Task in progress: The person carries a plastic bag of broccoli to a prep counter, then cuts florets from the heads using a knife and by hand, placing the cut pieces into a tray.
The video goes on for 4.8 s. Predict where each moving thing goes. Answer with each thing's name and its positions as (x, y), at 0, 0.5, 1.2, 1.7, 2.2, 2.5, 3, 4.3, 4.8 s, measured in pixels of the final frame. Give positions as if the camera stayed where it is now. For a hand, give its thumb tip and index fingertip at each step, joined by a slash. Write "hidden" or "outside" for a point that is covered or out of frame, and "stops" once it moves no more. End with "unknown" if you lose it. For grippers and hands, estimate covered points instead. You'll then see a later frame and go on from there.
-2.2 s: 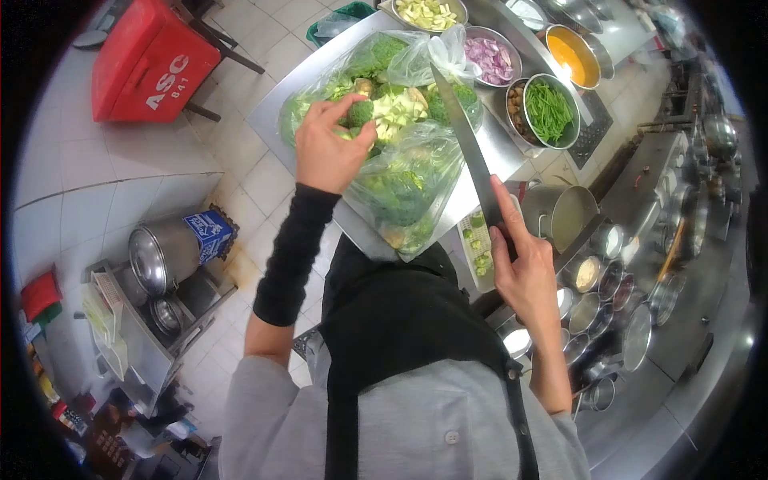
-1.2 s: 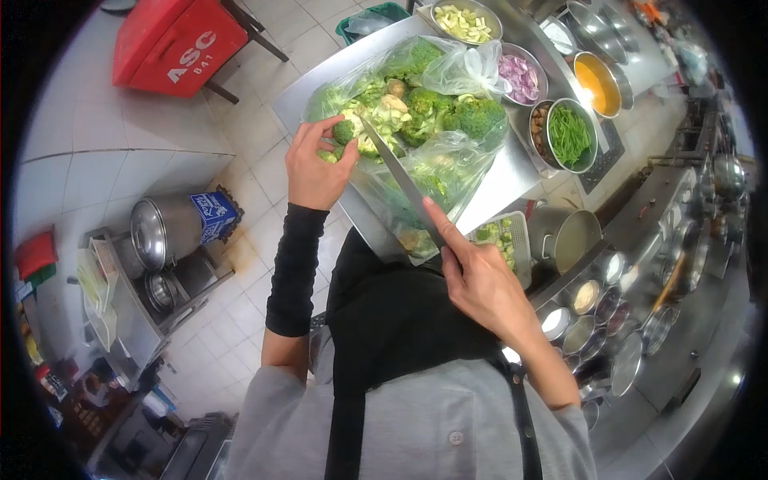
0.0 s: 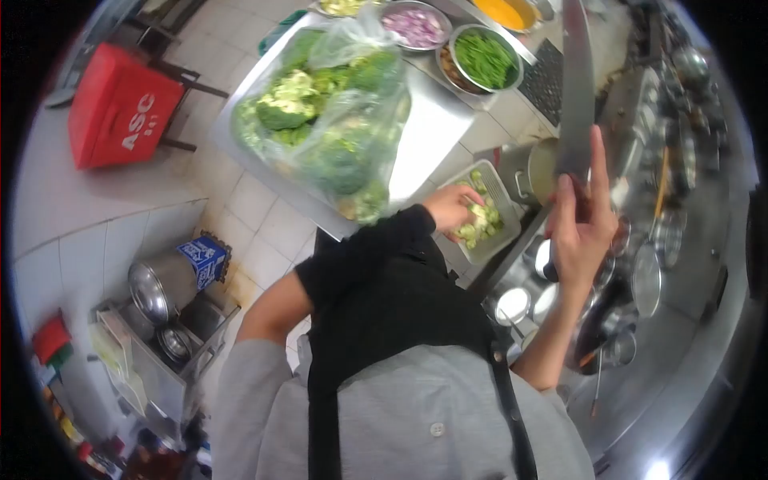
large kitchen knife with black handle: (575, 120) (559, 161) (378, 110) (373, 116) (381, 102) (401, 94) (365, 112) (362, 116) (361, 107)
partly trimmed broccoli head: (289, 100) (289, 100) (289, 96) (288, 112) (287, 100) (307, 72) (324, 79) stops
handful of cut broccoli florets: (473, 218) (479, 234) hidden hidden hidden hidden hidden hidden hidden
left hand: (475, 221)/(480, 205) (492, 239)/(483, 218) (306, 114)/(263, 94) (277, 115)/(262, 102) (279, 112)/(266, 88) (292, 76)/(285, 65) (312, 76)/(306, 68) (313, 85)/(301, 71) (296, 94)/(285, 71)
right hand: (563, 182)/(592, 134) (550, 228)/(570, 189) (407, 177)/(405, 127) (405, 190)/(403, 135) (410, 171)/(406, 111) (430, 164)/(425, 105) (406, 166)/(385, 111) (416, 175)/(384, 117) (408, 153)/(377, 101)

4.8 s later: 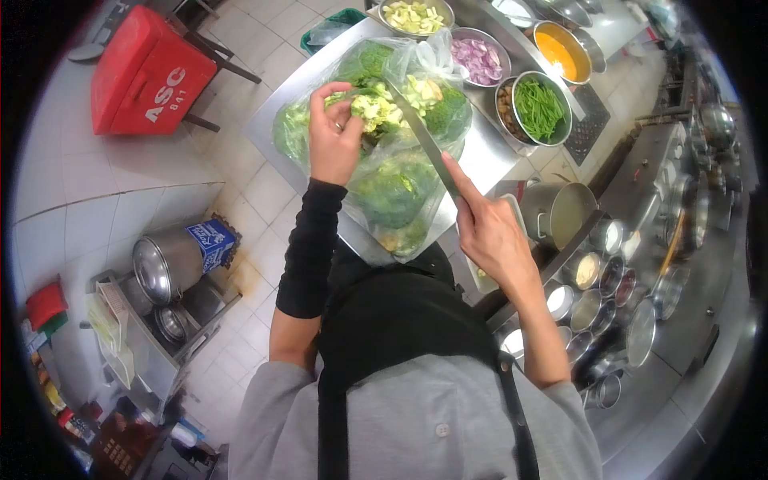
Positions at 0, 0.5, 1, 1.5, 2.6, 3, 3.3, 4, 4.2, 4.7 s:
large kitchen knife with black handle: (432, 154) (443, 150) (456, 162) (442, 189) (582, 214) (603, 272) (591, 271) (507, 187) (493, 178) (431, 166)
partly trimmed broccoli head: (394, 108) (392, 106) (401, 113) (406, 126) (411, 132) (411, 132) (411, 132) (386, 123) (365, 119) (370, 142)
handful of cut broccoli florets: hidden (351, 128) (361, 122) (370, 141) (388, 155) (493, 260) (507, 278) hidden hidden hidden
left hand: (361, 119)/(352, 90) (380, 114)/(361, 97) (384, 121)/(379, 98) (389, 134)/(377, 111) (398, 168)/(402, 138) (507, 253)/(501, 252) (514, 281)/(509, 262) (370, 107)/(371, 98) (332, 116)/(326, 90) (352, 133)/(347, 119)
right hand: (469, 210)/(450, 152) (475, 221)/(465, 167) (484, 239)/(481, 182) (478, 259)/(469, 203) (567, 272)/(593, 231) (580, 314)/(609, 288) (566, 317)/(595, 291) (502, 241)/(510, 210) (490, 241)/(497, 211) (456, 232)/(460, 195)

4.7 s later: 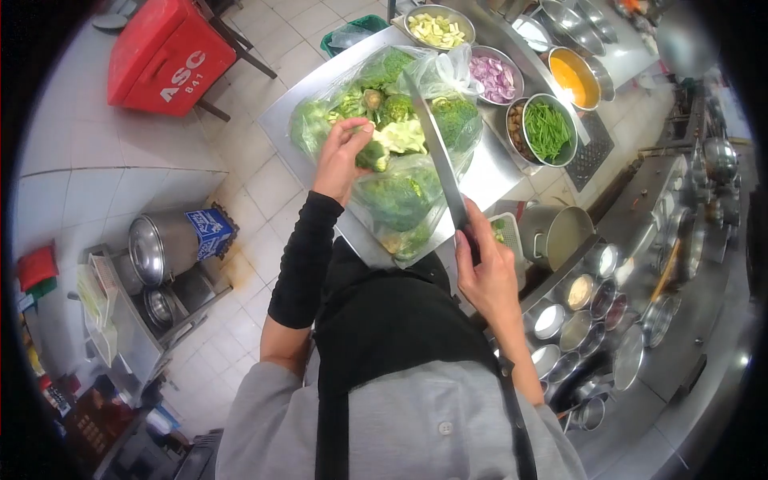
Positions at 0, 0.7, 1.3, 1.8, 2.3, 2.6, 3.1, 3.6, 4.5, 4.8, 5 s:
large kitchen knife with black handle: (443, 172) (424, 168) (425, 178) (426, 154) (487, 167) (486, 172) (492, 175) (494, 180) (522, 173) (535, 178) (534, 181)
partly trimmed broccoli head: (386, 143) (382, 119) (370, 127) (345, 117) (374, 123) (399, 114) (368, 123) (368, 123) (368, 123) (368, 123) (359, 122)
broccoli stem piece: hidden hidden (407, 116) (391, 145) stops
left hand: (370, 133)/(365, 119) (383, 132)/(356, 105) (364, 134)/(336, 116) (325, 123)/(318, 101) (355, 130)/(349, 93) (388, 125)/(374, 93) (370, 141)/(352, 127) (513, 295)/(511, 257) (571, 319)/(574, 304) (457, 195)/(477, 183) (353, 136)/(377, 111)
right hand: (461, 237)/(468, 202) (442, 223)/(455, 231) (441, 233)/(451, 231) (439, 223)/(452, 226) (483, 227)/(493, 234) (484, 231)/(494, 238) (490, 229)/(499, 237) (493, 224)/(499, 228) (510, 218)/(511, 226) (524, 210)/(523, 219) (518, 217)/(516, 228)

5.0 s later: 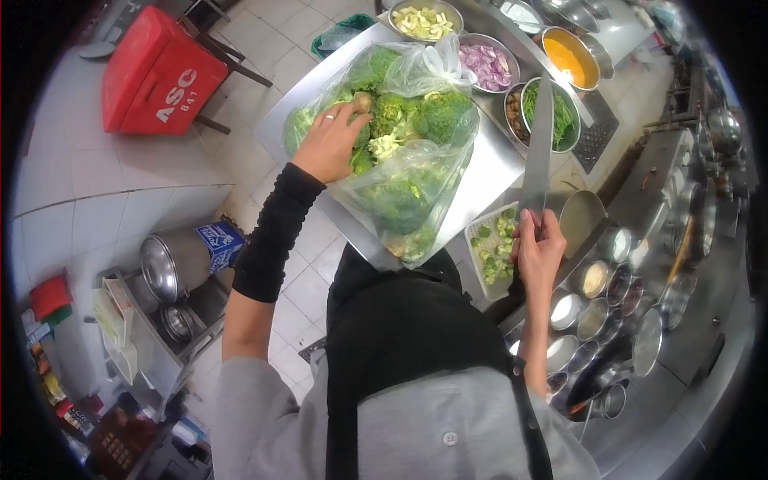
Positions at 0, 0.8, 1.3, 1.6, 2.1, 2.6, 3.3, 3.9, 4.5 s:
large kitchen knife with black handle: (536, 172) (478, 165) (476, 170) (485, 168) (486, 165) (408, 100) (405, 127) (405, 127) (386, 118)
partly trimmed broccoli head: (350, 127) (393, 128) (393, 126) (396, 130) (390, 131) (317, 141) (320, 141) (338, 139) (300, 147)
left hand: (346, 142)/(367, 114) (376, 126)/(377, 100) (389, 145)/(406, 119) (382, 111)/(377, 100) (365, 128)/(352, 108) (311, 153)/(299, 131) (304, 157)/(293, 129) (317, 158)/(309, 123) (296, 165)/(278, 136)
right hand: (523, 211)/(522, 222) (479, 221)/(487, 225) (480, 226)/(488, 232) (485, 226)/(493, 231) (485, 224)/(492, 229) (428, 155)/(425, 132) unknown

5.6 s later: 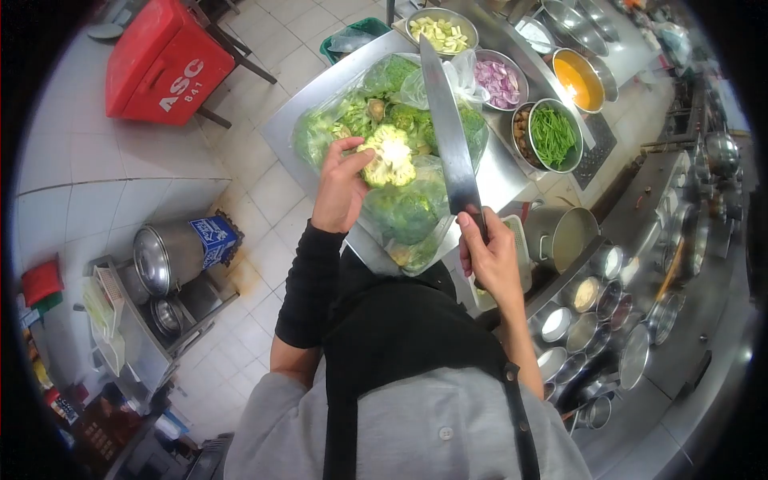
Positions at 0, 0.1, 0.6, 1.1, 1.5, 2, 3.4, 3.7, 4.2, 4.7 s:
large kitchen knife with black handle: (456, 162) (462, 173) (438, 190) (432, 217) (416, 152) (425, 195) (435, 172) (433, 191) (432, 204) (424, 177)
partly trimmed broccoli head: (385, 157) (391, 157) (382, 156) (372, 152) (368, 151) (377, 146) (365, 156) (377, 168) (375, 159) (373, 163)
left hand: (367, 155)/(361, 131) (374, 153)/(366, 130) (384, 155)/(359, 134) (384, 156)/(350, 146) (373, 164)/(343, 144) (355, 150)/(359, 125) (357, 163)/(352, 134) (364, 165)/(356, 140) (389, 168)/(365, 144) (376, 176)/(352, 155)
right hand: (459, 214)/(459, 224) (461, 225)/(462, 227) (467, 274)/(463, 222) (467, 295)/(453, 245) (453, 231)/(434, 176) (462, 277)/(446, 228) (463, 239)/(447, 185) (464, 265)/(452, 215) (465, 288)/(454, 237) (452, 240)/(439, 187)

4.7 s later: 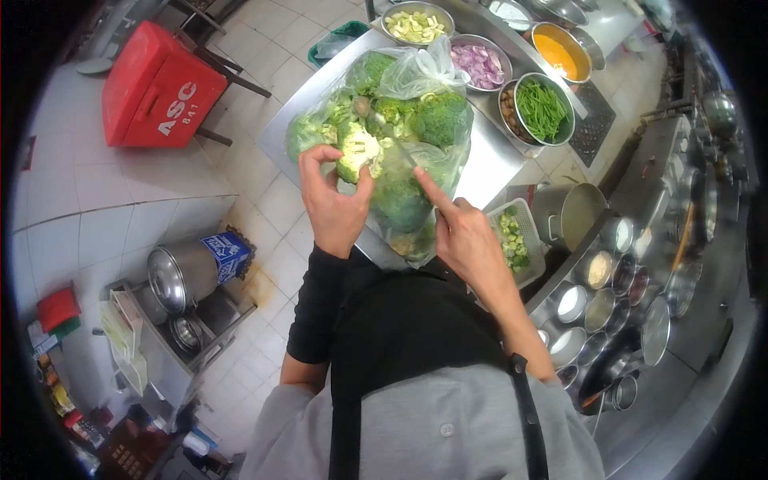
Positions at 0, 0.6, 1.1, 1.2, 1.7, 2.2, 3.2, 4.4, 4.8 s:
large kitchen knife with black handle: (409, 162) (398, 131) stops
partly trimmed broccoli head: (358, 155) (340, 156) (337, 163) (343, 166) (375, 166) (393, 172) (407, 174) (381, 170) (354, 173)
small broccoli floret: hidden hidden hidden hidden hidden (427, 177) (462, 192) (505, 259) (507, 224)
left hand: (362, 166)/(337, 149) (325, 165)/(323, 139) (322, 173)/(320, 145) (324, 172)/(323, 141) (346, 161)/(361, 138) (404, 187)/(395, 136) (409, 193)/(412, 142) (362, 161)/(382, 136) (357, 182)/(347, 148)
right hand: (445, 221)/(423, 169) (430, 168)/(416, 141) (352, 411)/(314, 417) (393, 441)/(363, 444) (406, 462)/(369, 466) (431, 197)/(426, 174) (450, 195)/(454, 173) (508, 249)/(511, 247) (512, 228)/(511, 224)

